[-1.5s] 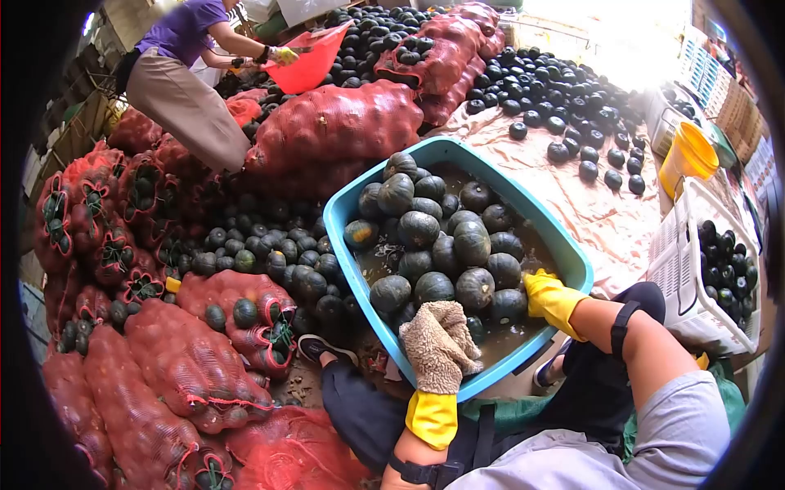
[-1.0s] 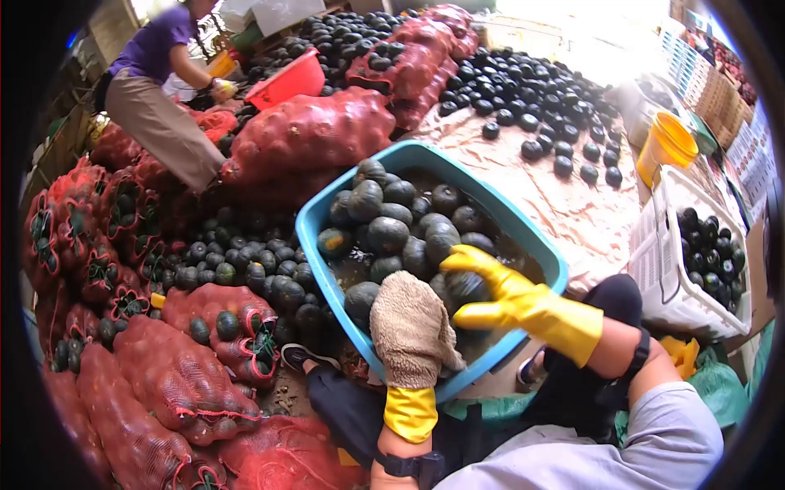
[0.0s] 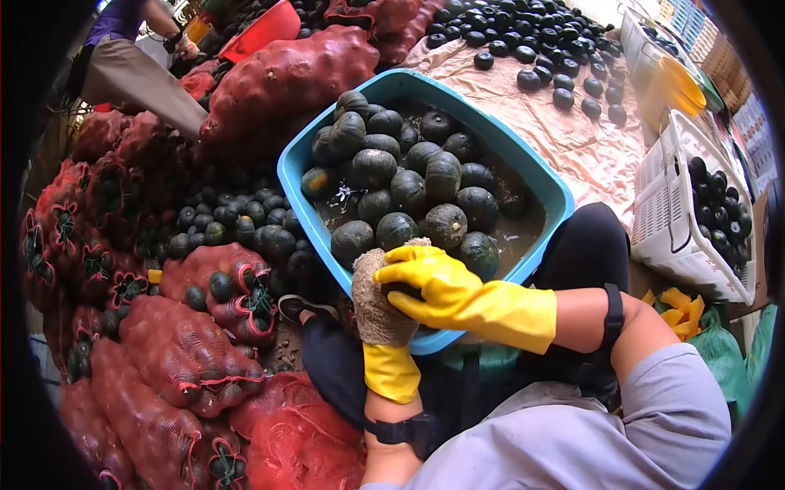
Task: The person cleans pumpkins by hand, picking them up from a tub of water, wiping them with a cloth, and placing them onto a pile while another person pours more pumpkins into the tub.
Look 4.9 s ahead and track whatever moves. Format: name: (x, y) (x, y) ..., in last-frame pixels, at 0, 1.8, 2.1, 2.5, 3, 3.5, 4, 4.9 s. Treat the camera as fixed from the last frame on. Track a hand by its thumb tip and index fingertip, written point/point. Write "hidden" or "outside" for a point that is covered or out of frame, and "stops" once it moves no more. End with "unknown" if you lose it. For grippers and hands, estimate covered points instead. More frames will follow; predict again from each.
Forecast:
beige wiping cloth: (380, 306) (385, 313) (379, 300) (387, 293) (394, 295) (392, 290) (389, 287) (383, 274)
dark green pumpkin: (402, 282) (386, 268) (398, 265) (454, 189) hidden hidden hidden hidden
dark green pumpkin: hidden hidden hidden hidden hidden hidden (484, 246) (414, 274)
left hand: (429, 272)/(422, 255) (381, 260)/(384, 246) (402, 250)/(398, 230) (372, 254)/(394, 255) (371, 245)/(383, 250) (370, 247)/(378, 252) (380, 249)/(403, 234) (431, 246)/(431, 216)
right hand: (394, 304)/(377, 274) (386, 278)/(390, 227) (394, 299)/(400, 224) (476, 141)/(444, 163) (459, 278)/(461, 237) (495, 271)/(483, 250) (468, 265)/(467, 226) (406, 281)/(397, 236)

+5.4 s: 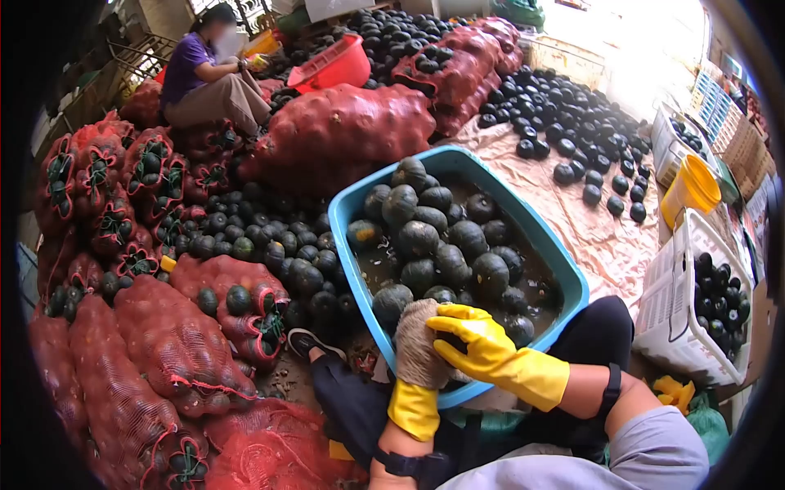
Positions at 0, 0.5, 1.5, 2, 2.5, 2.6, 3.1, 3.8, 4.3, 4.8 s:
beige wiping cloth: (417, 343) (420, 348) (429, 353) (444, 345) (424, 346) (426, 350) (443, 337) (445, 338) (445, 331) (430, 343)
dark green pumpkin: (451, 342) (452, 333) (451, 319) (455, 304) (480, 337) (521, 268) hidden hidden hidden hidden
dark green pumpkin: hidden hidden hidden hidden hidden hidden hidden (475, 321) (450, 328) (453, 339)
left hand: (465, 331)/(455, 313) (475, 333)/(455, 304) (460, 320)/(451, 300) (440, 293)/(451, 284) (434, 312)/(432, 317) (414, 309)/(429, 314) (451, 299)/(456, 298) (483, 314)/(475, 302) (467, 317)/(463, 287) (470, 326)/(466, 311)
right hand: (438, 341)/(432, 315) (454, 329)/(444, 309) (449, 320)/(454, 297) (452, 303)/(471, 271) (504, 294)/(471, 306) (533, 254)/(502, 259) (497, 321)/(502, 297) (484, 330)/(475, 302) (438, 344)/(445, 302) (444, 338)/(440, 312)

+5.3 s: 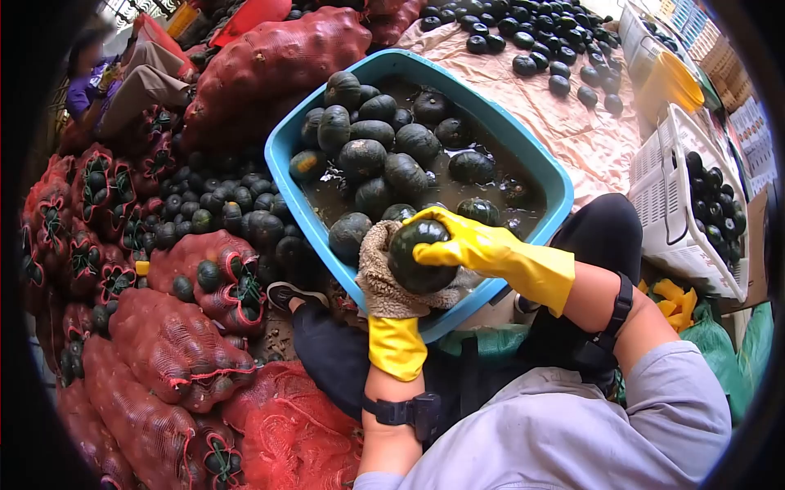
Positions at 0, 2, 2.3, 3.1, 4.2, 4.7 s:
beige wiping cloth: (390, 279) (385, 280) (396, 275) (418, 278) (411, 278) (385, 280)
dark green pumpkin: (421, 255) (440, 283) (560, 28) hidden hidden hidden
dark green pumpkin: hidden hidden hidden (429, 245) (422, 235) (425, 260)
left hand: (442, 257)/(414, 226) (429, 260)/(418, 245) (412, 237)/(416, 228) (468, 239)/(455, 215) (461, 242)/(420, 215) (449, 268)/(408, 229)
right hand: (418, 266)/(410, 222) (441, 261)/(422, 249) (510, 102)/(498, 101) (418, 260)/(415, 206) (423, 242)/(416, 193) (431, 279)/(411, 225)

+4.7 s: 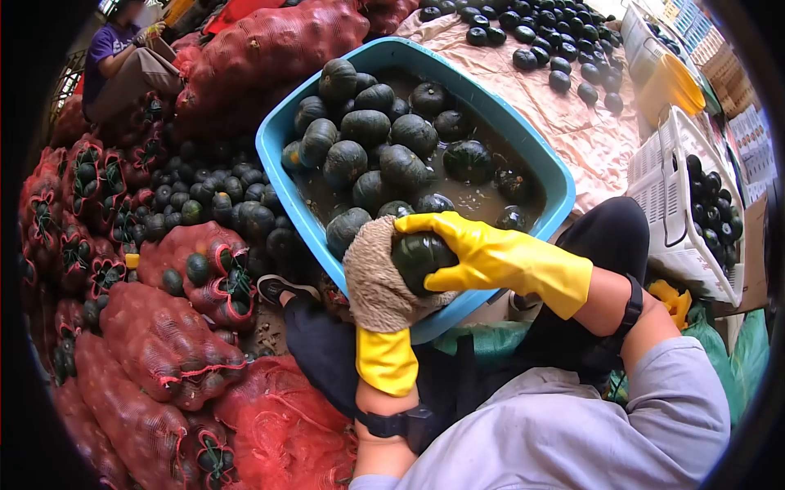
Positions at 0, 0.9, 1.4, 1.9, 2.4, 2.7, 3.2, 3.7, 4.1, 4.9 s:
beige wiping cloth: (380, 278) (390, 273) (411, 268) (430, 254) (445, 238) (452, 224) (439, 239) (403, 227) (405, 221) (390, 237)
dark green pumpkin: (467, 162) (467, 162) (467, 162) (462, 189) (474, 178) (489, 196) (471, 162) (422, 203) (421, 192) (408, 198)
left hand: (447, 267)/(405, 225) (445, 271)/(410, 223) (390, 223)/(413, 219) (459, 263)/(455, 255) (471, 212)/(467, 203) (525, 208)/(514, 159) (482, 199)/(459, 168) (455, 222)/(423, 153) (455, 204)/(430, 155) (452, 222)/(418, 170)
right hand: (430, 279)/(409, 220) (422, 254)/(416, 226) (481, 64)/(465, 56) (460, 209)/(452, 172) (460, 160)/(461, 150) (453, 225)/(464, 159) (446, 161)/(470, 138) (414, 205)/(413, 169) (423, 189)/(428, 142) (427, 190)/(425, 182)

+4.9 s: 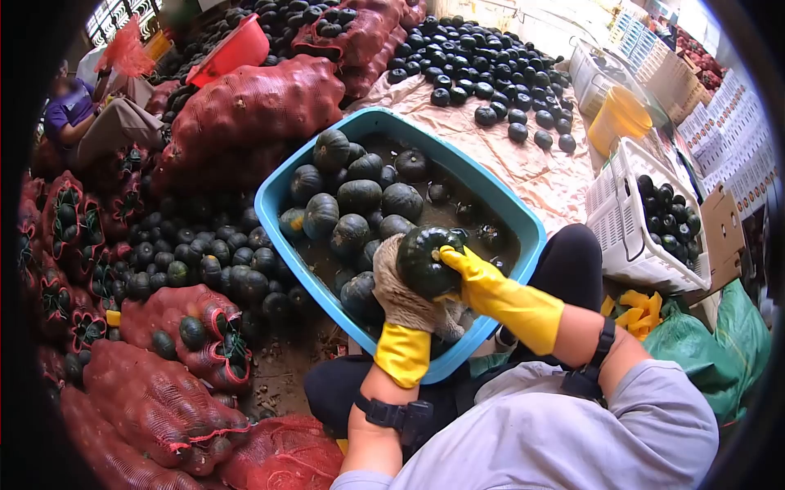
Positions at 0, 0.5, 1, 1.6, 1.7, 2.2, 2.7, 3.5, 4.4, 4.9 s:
beige wiping cloth: (408, 294) (418, 290) (425, 288) (411, 305) (414, 306) (414, 289) (423, 289) (383, 303) (429, 332) (414, 309)
dark green pumpkin: (430, 261) (441, 249) (445, 247) (516, 105) (526, 41) hidden hidden hidden hidden hidden
dark green pumpkin: hidden hidden hidden hidden hidden (451, 255) (449, 222) (415, 289) (425, 280) (679, 191)
left hand: (456, 276)/(429, 236) (458, 268)/(433, 235) (452, 268)/(431, 230) (462, 317)/(473, 276) (459, 308)/(467, 274) (455, 277)/(426, 256) (444, 238)/(427, 244) (445, 292)/(424, 254) (439, 280)/(445, 267) (386, 262)/(413, 262)
right hand: (437, 252)/(428, 245) (435, 273)/(433, 236) (434, 257)/(447, 226) (547, 106)/(520, 106) (495, 126)/(479, 117) (456, 265)/(440, 248) (432, 224)/(445, 200) (420, 260)/(406, 244) (405, 297)/(419, 252) (660, 178)/(643, 160)

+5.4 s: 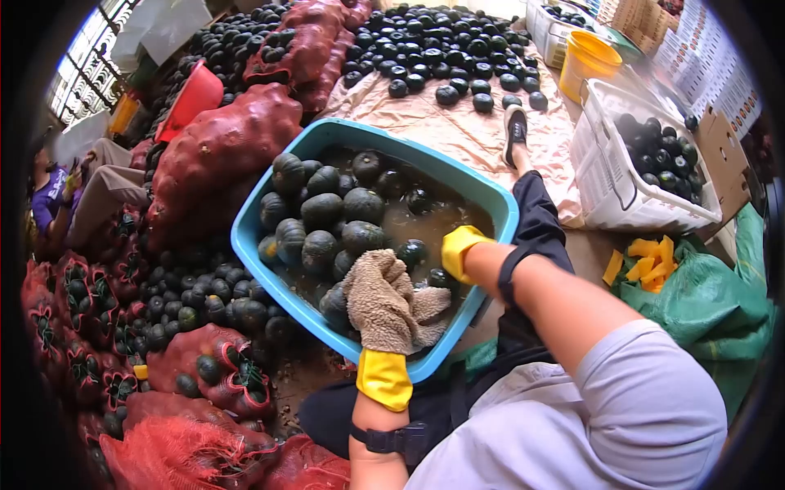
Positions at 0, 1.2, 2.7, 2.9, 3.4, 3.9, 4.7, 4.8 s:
beige wiping cloth: (392, 303) (354, 316) (362, 314) (352, 317) (376, 311) (361, 310) (373, 309) (373, 306)
dark green pumpkin: hidden (370, 296) (378, 283) (381, 297) (388, 276) (410, 282) hidden hidden
left hand: (382, 253)/(385, 262) (410, 291)/(386, 264) (396, 286)/(368, 263) (394, 304)/(370, 273) (376, 255)/(379, 248) (372, 273)/(367, 262) (377, 281)/(370, 271) (344, 268)/(355, 251)
right hand: (474, 279)/(461, 269) (358, 302)/(349, 283) (374, 284)/(372, 250) (385, 320)/(363, 277) (380, 283)/(384, 256) (427, 243)/(389, 270) (408, 276)/(398, 235) (396, 254)/(404, 228)

